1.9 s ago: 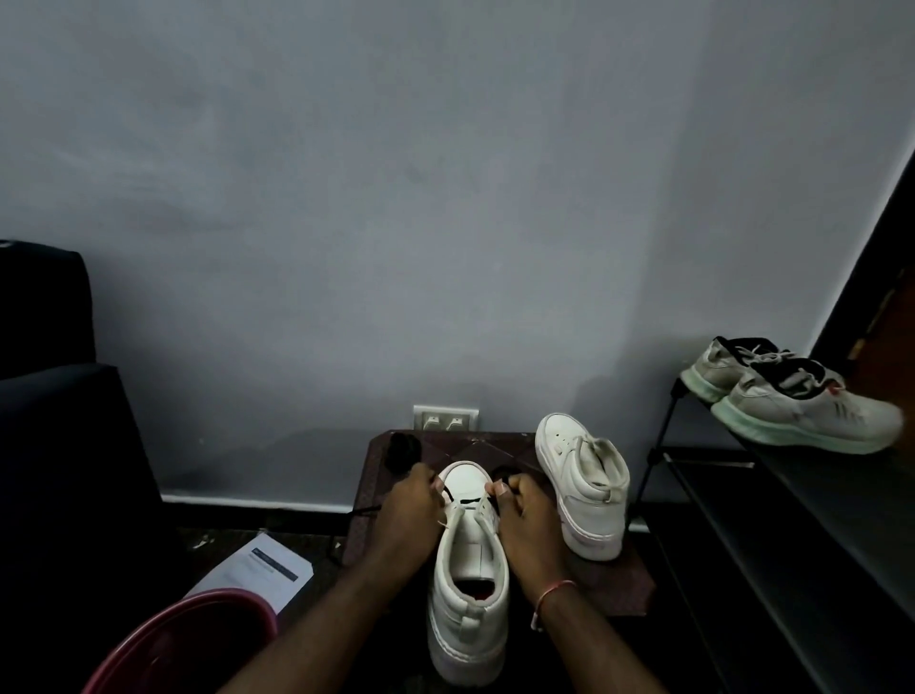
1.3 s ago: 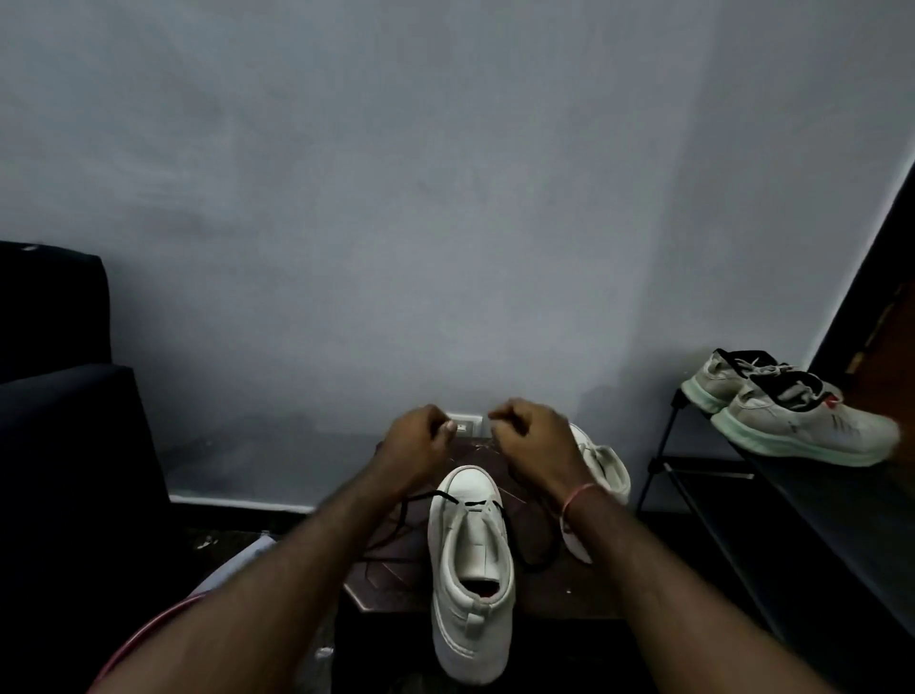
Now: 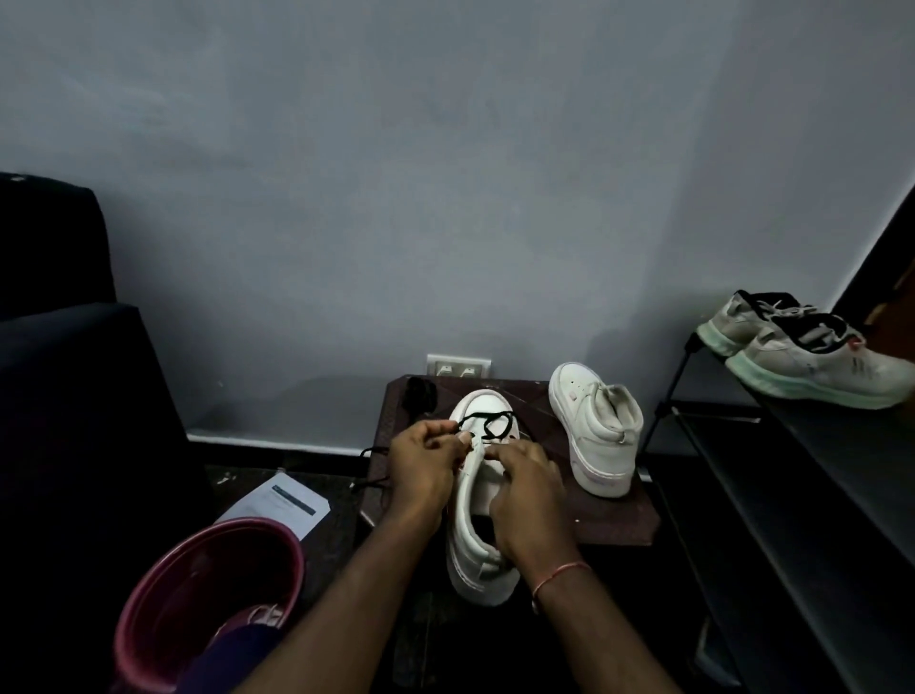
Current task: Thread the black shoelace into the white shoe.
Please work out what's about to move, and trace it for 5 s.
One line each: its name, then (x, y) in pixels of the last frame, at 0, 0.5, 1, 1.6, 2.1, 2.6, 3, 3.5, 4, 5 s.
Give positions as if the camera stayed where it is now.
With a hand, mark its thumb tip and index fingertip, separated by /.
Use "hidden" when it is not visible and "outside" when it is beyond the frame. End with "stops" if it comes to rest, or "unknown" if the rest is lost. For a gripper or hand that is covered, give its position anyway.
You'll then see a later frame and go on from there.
white high-top shoe: (476, 498) (479, 497) (487, 498) (482, 503) (493, 506) (487, 507) (490, 505) stops
black shoelace: (488, 424) (495, 425) (503, 427) (505, 427) (492, 436) (477, 430) (490, 418) (505, 437) (522, 403) (511, 404)
left hand: (468, 436)/(459, 428) (472, 442)/(463, 429) (483, 447)/(476, 426) (493, 440)/(480, 427) (473, 444)/(469, 423) (471, 448)/(456, 414) (461, 446)/(458, 408) (470, 444)/(452, 408) (467, 446)/(444, 417) (467, 444)/(452, 423)
right hand: (508, 486)/(479, 449) (507, 495)/(491, 463) (512, 509)/(493, 469) (496, 485)/(487, 464) (528, 469)/(502, 460) (482, 445)/(478, 440) (514, 381)/(506, 384) (556, 452)/(553, 445) (617, 307)/(620, 304) (540, 362)/(543, 380)

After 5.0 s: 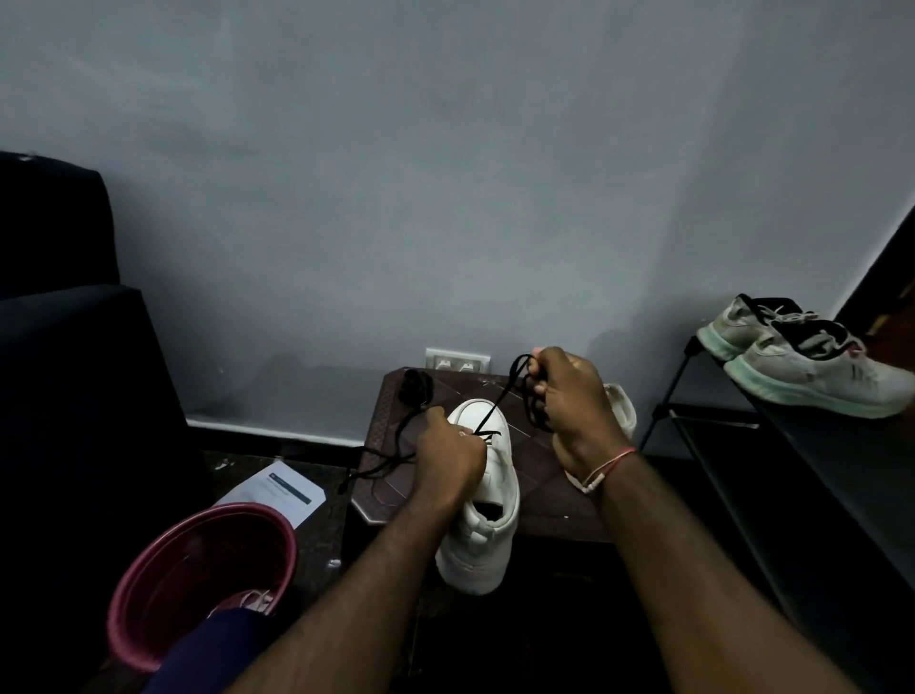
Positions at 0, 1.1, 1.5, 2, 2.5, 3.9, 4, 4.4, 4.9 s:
black shoelace: (502, 396) (454, 365) (476, 433) (484, 435) (387, 460) (539, 417) (541, 426) (525, 450) (503, 440)
left hand: (459, 436)/(445, 415) (403, 410)/(401, 391) (471, 342)/(459, 329) (482, 399)/(483, 401) (492, 430)/(494, 429) (503, 448)/(517, 433) (503, 447)/(516, 436) (497, 450)/(515, 441) (505, 451)/(508, 441)
right hand: (533, 356)/(534, 374) (531, 323)/(517, 323) (484, 308)/(476, 317) (481, 441)/(492, 418) (518, 453)/(507, 443) (574, 378)/(565, 380) (578, 361)/(572, 362) (528, 451)/(526, 466) (526, 455)/(528, 472)

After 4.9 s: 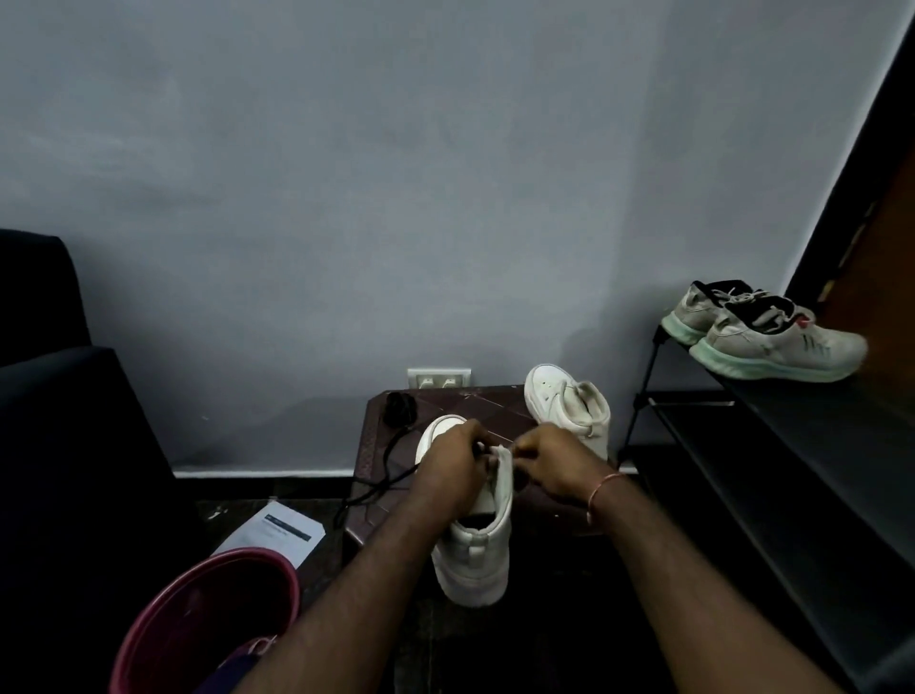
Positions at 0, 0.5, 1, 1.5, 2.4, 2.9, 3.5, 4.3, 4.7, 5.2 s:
white high-top shoe: (476, 512) (474, 515) (478, 514) (472, 513) (465, 512) (465, 512) (465, 512) (473, 487) stops
black shoelace: (486, 449) (500, 443) (498, 442) (500, 451) (461, 457) (461, 455) (470, 453) stops
left hand: (490, 460)/(492, 449) (479, 459)/(480, 439) (471, 463)/(485, 441) (473, 463)/(480, 447) (389, 464)/(368, 466) (438, 380)/(451, 375) (467, 429)/(462, 385) (473, 506)/(478, 491) (475, 535)/(477, 497) (482, 531)/(478, 489)
right hand: (510, 460)/(513, 477) (532, 391)/(522, 401) (520, 406)/(509, 417) (526, 414)/(520, 424) (507, 439)/(517, 449) (462, 405)/(451, 404) (511, 400)/(507, 400) (496, 462)/(504, 452) (492, 454)/(498, 444) (490, 457)/(497, 453)

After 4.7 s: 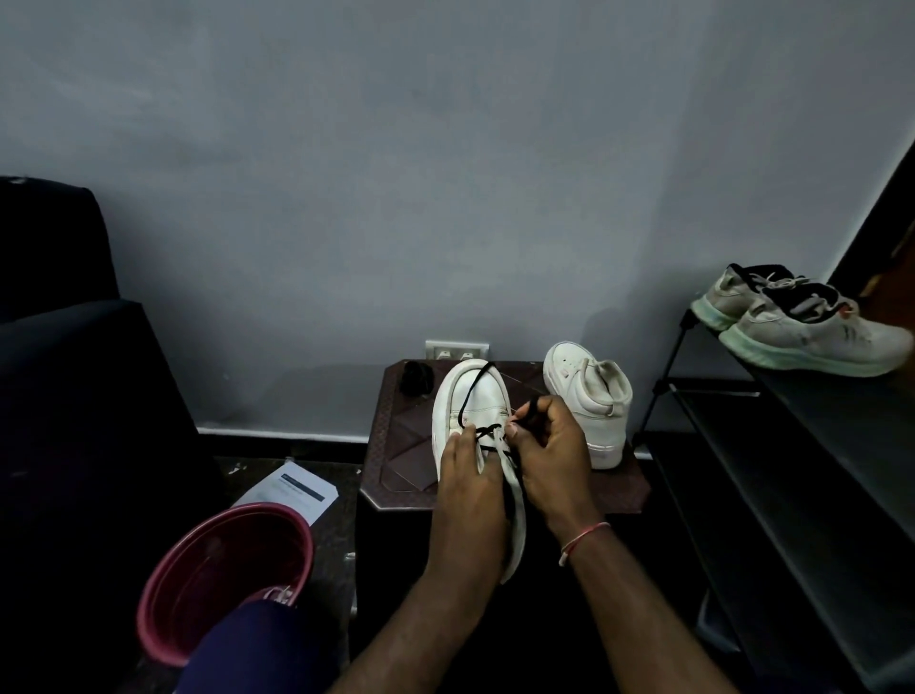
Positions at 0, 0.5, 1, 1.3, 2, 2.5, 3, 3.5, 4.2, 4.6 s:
white high-top shoe: (486, 456) (488, 457) (501, 483) (489, 484) (495, 486) (488, 487) (478, 487) stops
black shoelace: (486, 431) (487, 431) (495, 422) (508, 414) (503, 395) (447, 402) (484, 414) (477, 421) (490, 421) (487, 426)
left hand: (487, 505)/(491, 467) (495, 501)/(492, 460) (490, 463)/(494, 445) (478, 419)/(472, 422) (492, 431)/(490, 426) (494, 423)/(495, 428) (492, 424)/(490, 434) (453, 335)/(457, 340) (492, 337)/(503, 358) (471, 425)/(457, 419)
right hand: (509, 426)/(517, 417) (506, 429)/(514, 425) (506, 424)/(508, 407) (496, 421)/(510, 408) (487, 344)/(487, 348) (490, 390)/(477, 372) (500, 452)/(483, 402) (499, 444)/(498, 402) (495, 446)/(496, 411) (486, 445)/(495, 412)

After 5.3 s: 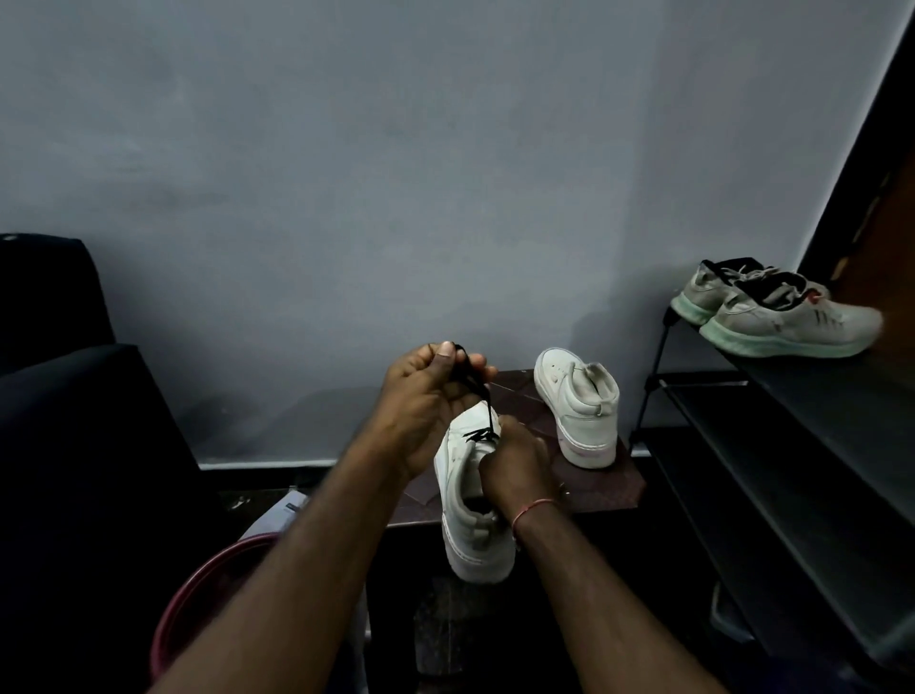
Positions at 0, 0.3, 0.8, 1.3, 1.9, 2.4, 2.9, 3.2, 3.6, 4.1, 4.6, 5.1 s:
black shoelace: (485, 408) (470, 435) (467, 428) (474, 428) (525, 271) (499, 400) (486, 431) (469, 433) (474, 436) (464, 435) stops
left hand: (456, 345)/(467, 359) (472, 371)/(465, 388) (464, 373)/(475, 399) (502, 363)/(490, 379) (520, 291)/(495, 278) (468, 417)/(452, 424) (475, 460)/(475, 457) (456, 442)/(465, 447) (454, 437)/(466, 439) (452, 445)/(466, 438) (450, 440)/(469, 436) (459, 436)/(466, 446)
right hand: (492, 451)/(487, 431) (483, 443)/(480, 414) (477, 395)/(463, 376) (515, 337)/(513, 337) (559, 235)/(546, 223) (524, 323)/(523, 331) (508, 370)/(525, 378) (472, 423)/(477, 417) (481, 416)/(473, 415) (478, 434)/(468, 445) (469, 436)/(467, 450) (470, 437)/(470, 453)

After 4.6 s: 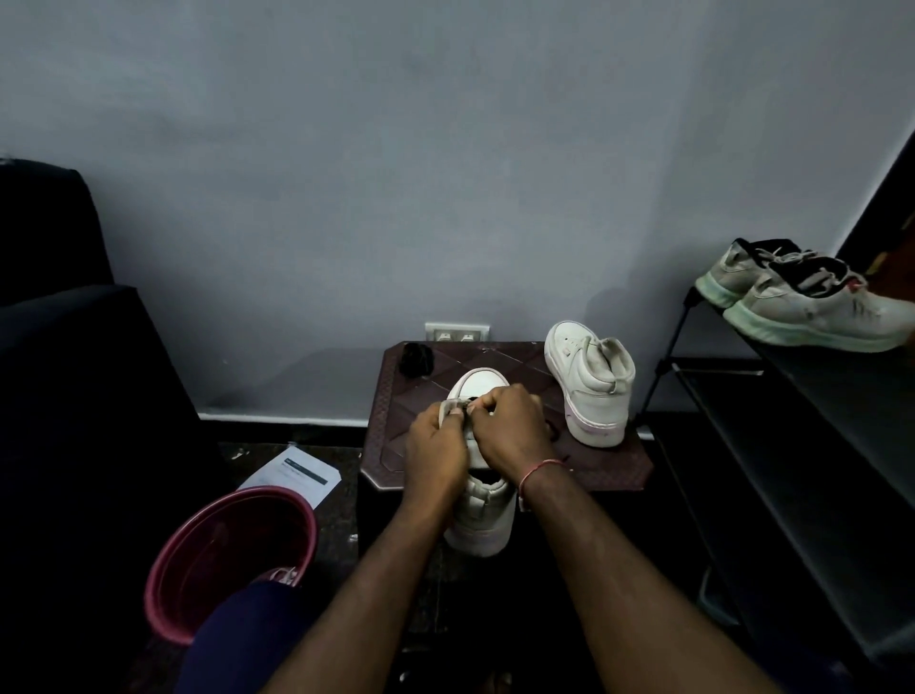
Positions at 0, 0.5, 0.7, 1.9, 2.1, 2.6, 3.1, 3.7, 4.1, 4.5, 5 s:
black shoelace: (472, 405) (471, 406) (455, 393) (481, 404) (450, 377) (475, 407) (483, 404) stops
left hand: (454, 406)/(474, 404) (463, 403)/(470, 414) (427, 349)/(440, 362) (457, 403)/(459, 417) (416, 310)/(424, 316) (437, 393)/(410, 366) (465, 404)/(458, 413) (472, 403)/(465, 410) (468, 403)/(465, 414) (448, 392)/(446, 400) (474, 398)/(470, 398)
right hand: (474, 404)/(471, 418) (475, 406)/(474, 422) (469, 409)/(468, 409) (473, 420)/(491, 385) (477, 418)/(492, 384) (489, 391)/(495, 386) (494, 409)/(500, 419) (493, 402)/(499, 412) (493, 412)/(494, 414) (510, 399)/(509, 405) (503, 398)/(509, 408)

